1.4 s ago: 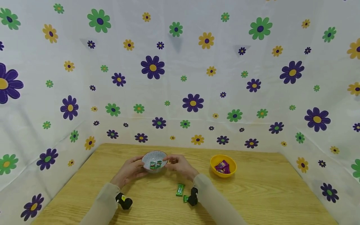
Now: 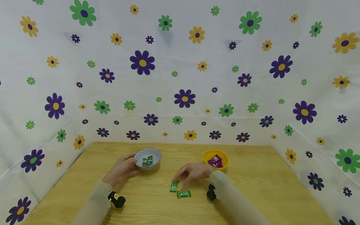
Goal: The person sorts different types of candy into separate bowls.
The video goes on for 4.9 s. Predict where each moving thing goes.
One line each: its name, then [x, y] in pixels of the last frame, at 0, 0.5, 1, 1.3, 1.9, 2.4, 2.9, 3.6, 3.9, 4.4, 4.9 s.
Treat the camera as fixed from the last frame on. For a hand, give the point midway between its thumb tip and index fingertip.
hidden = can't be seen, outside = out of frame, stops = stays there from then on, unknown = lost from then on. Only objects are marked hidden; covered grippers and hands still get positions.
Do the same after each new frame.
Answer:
green wrapped candy: [184, 194] [184, 194] [183, 195] [182, 196] [181, 196] [176, 184] [165, 174] [159, 160] [156, 159] [155, 159] [153, 164]
right hand: [172, 179] [173, 186] [173, 187] [174, 187] [173, 185] [170, 174] [162, 166] [157, 153] [154, 152] [154, 152] [155, 155]

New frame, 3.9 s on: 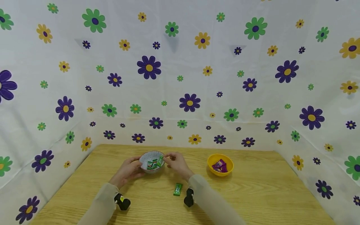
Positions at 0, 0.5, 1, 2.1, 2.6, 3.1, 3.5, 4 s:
green wrapped candy: [178, 189] [178, 189] [178, 189] [178, 189] [177, 190] [175, 184] [168, 175] [160, 164]
right hand: [159, 155] [159, 154] [160, 158] [172, 182] [173, 183] [172, 177] [165, 169] [158, 159]

